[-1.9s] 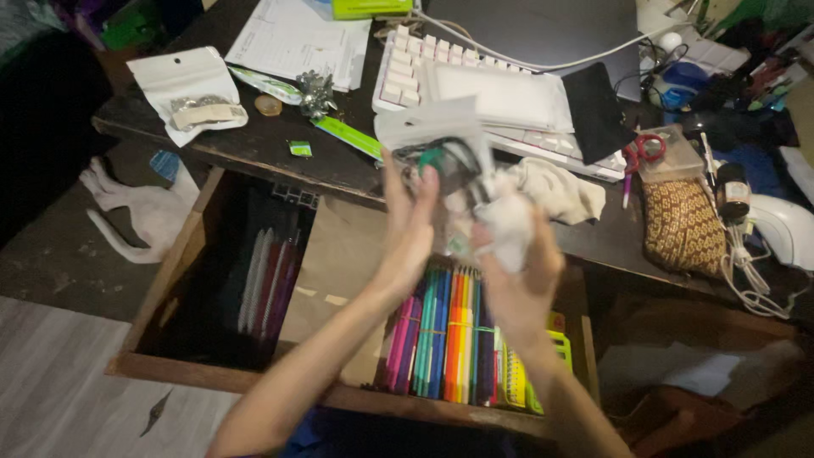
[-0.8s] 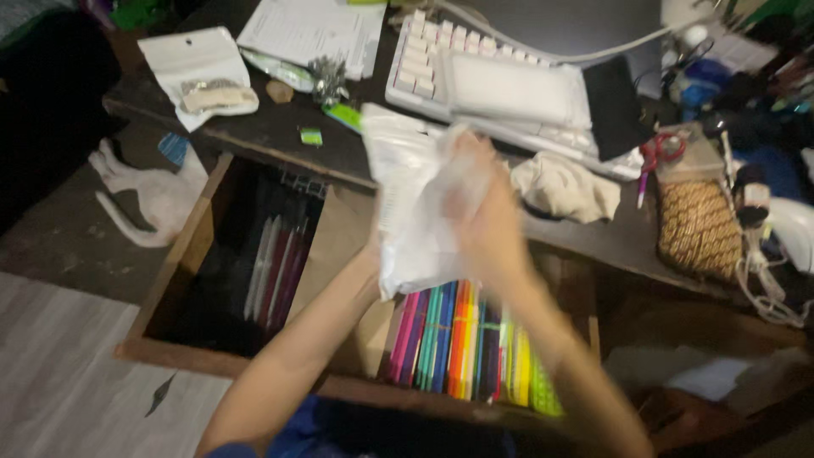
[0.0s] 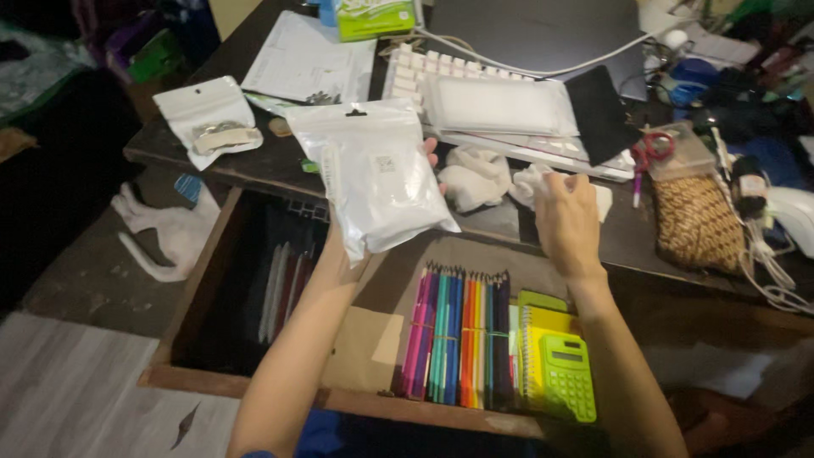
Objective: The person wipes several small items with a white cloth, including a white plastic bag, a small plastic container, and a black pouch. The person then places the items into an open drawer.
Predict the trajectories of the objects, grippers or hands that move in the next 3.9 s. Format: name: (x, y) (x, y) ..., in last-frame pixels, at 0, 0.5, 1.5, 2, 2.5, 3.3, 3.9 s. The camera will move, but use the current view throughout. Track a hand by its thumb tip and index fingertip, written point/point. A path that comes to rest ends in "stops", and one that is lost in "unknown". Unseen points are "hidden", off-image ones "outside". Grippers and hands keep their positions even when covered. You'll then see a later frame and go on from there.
large white zip bag with charger and cables: (375, 178) (451, 235) (451, 283) (484, 291) (473, 312) (459, 232) (485, 250)
cream cloth: (557, 191) (536, 189) (502, 258) (525, 229) (502, 249) (547, 227) (542, 202)
left hand: (345, 146)/(409, 133) (456, 221)/(488, 220) (471, 260)/(492, 273) (473, 261)/(470, 264) (461, 262)/(461, 260) (441, 228)/(460, 227) (450, 233)/(463, 217)
right hand: (537, 186)/(546, 172) (480, 204)/(488, 167) (433, 294)/(434, 256) (494, 219)/(498, 224) (459, 236)/(472, 229) (477, 271)/(487, 242) (466, 257)/(470, 220)

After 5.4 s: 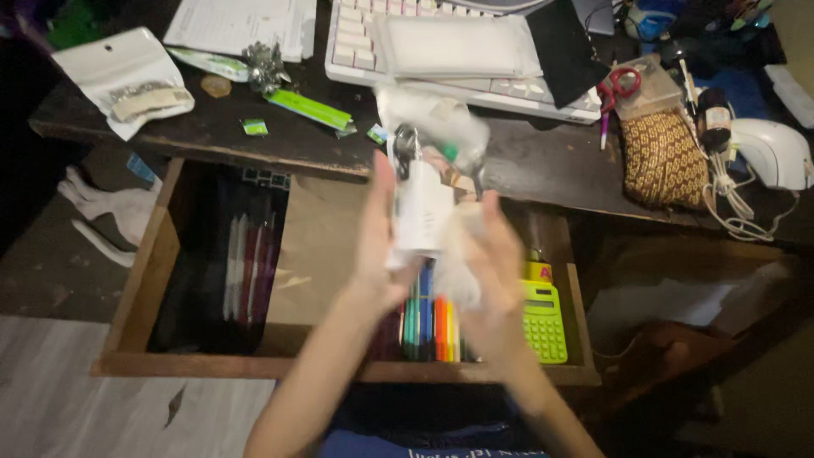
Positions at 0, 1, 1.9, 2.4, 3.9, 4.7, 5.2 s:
large white zip bag with charger and cables: (426, 178) (417, 173) (408, 168) (420, 217) (422, 178) (412, 193) (433, 206)
cream cloth: (460, 254) (409, 247) (431, 217) (455, 190) (447, 218) (471, 236) (502, 266)
left hand: (365, 161)/(426, 154) (363, 189)/(423, 178) (352, 190)/(417, 176) (398, 199)/(428, 176) (373, 194)/(435, 181) (385, 196)/(406, 190) (406, 210)/(422, 200)
right hand: (442, 265)/(473, 215) (379, 292)/(368, 219) (386, 258)/(372, 222) (409, 199)/(425, 149) (444, 215)/(444, 169) (465, 244)/(478, 189) (500, 275)/(500, 213)

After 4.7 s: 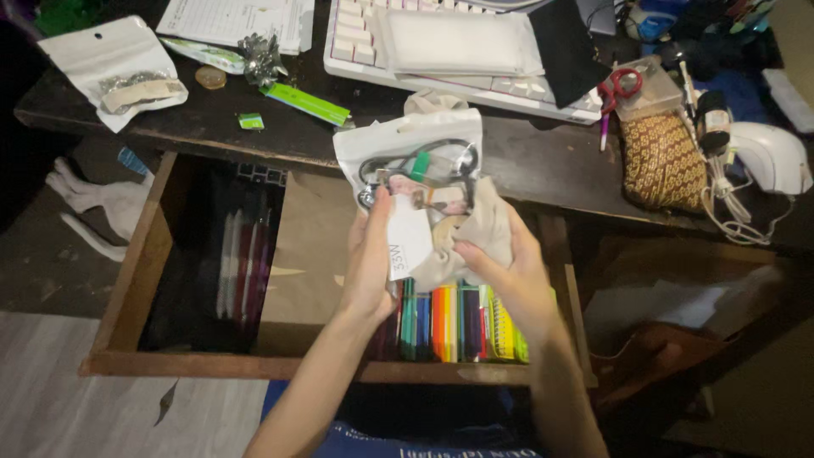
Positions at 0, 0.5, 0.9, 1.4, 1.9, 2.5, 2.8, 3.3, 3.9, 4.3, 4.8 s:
large white zip bag with charger and cables: (413, 191) (433, 206) (402, 209) (447, 261) (416, 266) (319, 288) (328, 295) (306, 302) (317, 293) stops
small white zip bag with metal rings: (114, 73) (114, 73) (114, 73) (114, 73) (114, 73) (114, 73) (114, 73) (114, 73) (83, 54) (137, 89) (357, 171)
white cloth: (436, 103) (436, 103) (436, 103) (436, 103) (436, 103) (436, 103) (436, 103) (436, 103) (436, 103) (436, 103) (410, 126)
cream cloth: (473, 235) (503, 266) (467, 255) (514, 236) (476, 254) (506, 175) (506, 175) (506, 175) (514, 155) (531, 158) (560, 164)
left hand: (386, 193)/(407, 188) (407, 208)/(423, 198) (404, 239)/(400, 213) (425, 256)/(445, 243) (400, 250)/(419, 263) (293, 258)/(291, 260) (309, 277)/(283, 285) (296, 330)/(308, 278) (31, 24)/(22, 22) (67, 47)/(74, 55) (318, 154)/(358, 162)
right hand: (466, 244)/(480, 188) (500, 275)/(501, 212) (428, 274)/(439, 226) (501, 206)/(503, 181) (462, 222)/(464, 195) (503, 159)/(522, 133) (392, 277)/(394, 266) (348, 346)/(322, 302) (504, 173)/(526, 159) (523, 181)/(545, 167) (424, 157)/(444, 108)

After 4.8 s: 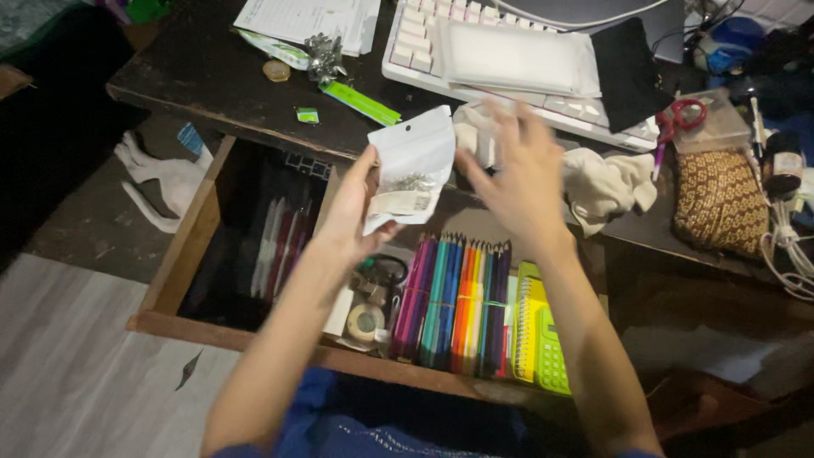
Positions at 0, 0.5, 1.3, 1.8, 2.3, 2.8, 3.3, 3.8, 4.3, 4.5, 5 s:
small white zip bag with metal rings: (410, 169) (496, 150) (483, 158) (473, 202) (488, 185) (519, 208) (502, 161) (491, 161) (481, 191) (519, 198) (481, 171)
white cloth: (477, 130) (467, 182) (470, 177) (484, 160) (551, 165) (554, 153) (470, 179) (482, 160) (534, 206) (516, 198) (458, 172)
left hand: (369, 150)/(405, 162) (452, 142)/(488, 143) (453, 158)/(486, 160) (470, 188)/(488, 165) (460, 177)/(486, 168) (482, 184)/(514, 179) (444, 164)/(479, 159) (434, 160)/(490, 155) (437, 164)/(460, 160) (471, 177)/(457, 150) (437, 173)/(496, 169)
right hand: (470, 163)/(496, 117) (469, 218)/(481, 168) (486, 196)/(475, 162) (477, 185)/(485, 143) (528, 183)/(556, 139) (541, 158)/(538, 143) (467, 216)/(467, 184) (458, 205)/(458, 174) (534, 192)/(519, 170) (517, 201)/(522, 176) (453, 192)/(464, 153)

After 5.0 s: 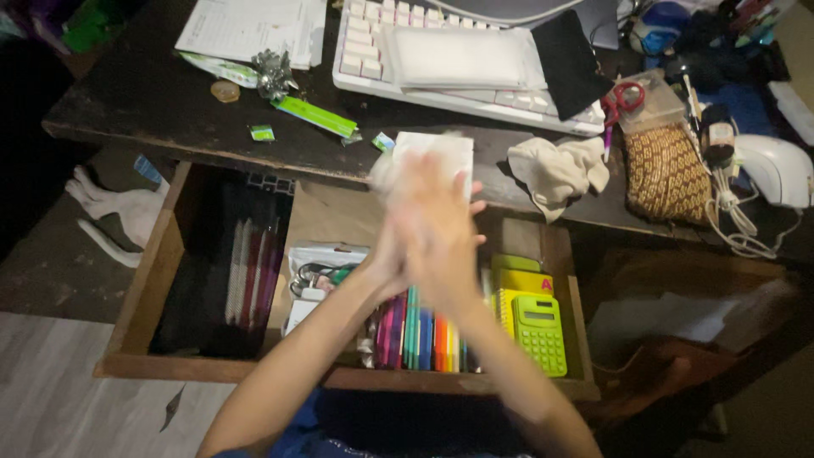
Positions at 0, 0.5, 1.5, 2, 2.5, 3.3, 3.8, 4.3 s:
small white zip bag with metal rings: (432, 172) (409, 177) (420, 211) (424, 224) (415, 180) (478, 212) (473, 188) (389, 218)
white cloth: (404, 176) (445, 131) stops
cream cloth: (558, 172) (558, 172) (443, 174) (439, 164) (478, 171) (447, 277) (528, 217) (487, 243)
left hand: (395, 178)/(453, 168) (342, 155)/(438, 150) (414, 202)/(441, 187) (423, 194)/(451, 191) (410, 187)/(454, 182) (448, 232)/(452, 171) (440, 222)/(446, 220) (390, 195)/(431, 172)
right hand: (412, 195)/(418, 156) (465, 106)/(488, 96) (414, 222)/(402, 191) (411, 174)/(417, 142) (409, 216)/(418, 174) (457, 218)/(456, 186) (510, 210)/(513, 205) (453, 247)/(468, 192)

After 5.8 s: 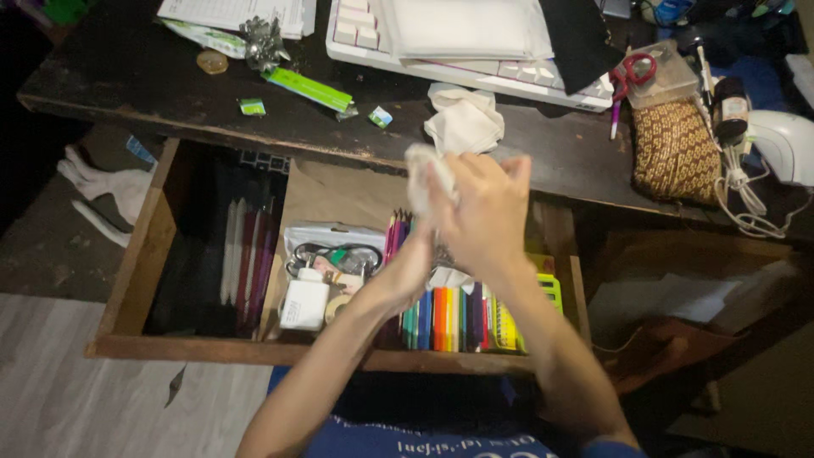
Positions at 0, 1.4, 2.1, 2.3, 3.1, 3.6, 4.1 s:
small white zip bag with metal rings: hidden (492, 235) (475, 227) (464, 221) (434, 194) (431, 190) (406, 195)
cream cloth: (430, 184) (528, 253) (520, 213) (543, 226) (537, 151) (528, 171) (521, 168)
left hand: (438, 190)/(472, 190) (483, 201)/(458, 177) (455, 215)/(483, 199) (419, 209)/(454, 195) (434, 203)/(419, 160) (424, 196)/(420, 169) (419, 254)/(371, 177)
right hand: (434, 177)/(426, 163) (535, 216)/(490, 191) (514, 189)/(515, 166) (513, 188)/(539, 152) (538, 146)/(559, 118) (547, 122)/(549, 114) (420, 229)/(400, 207)

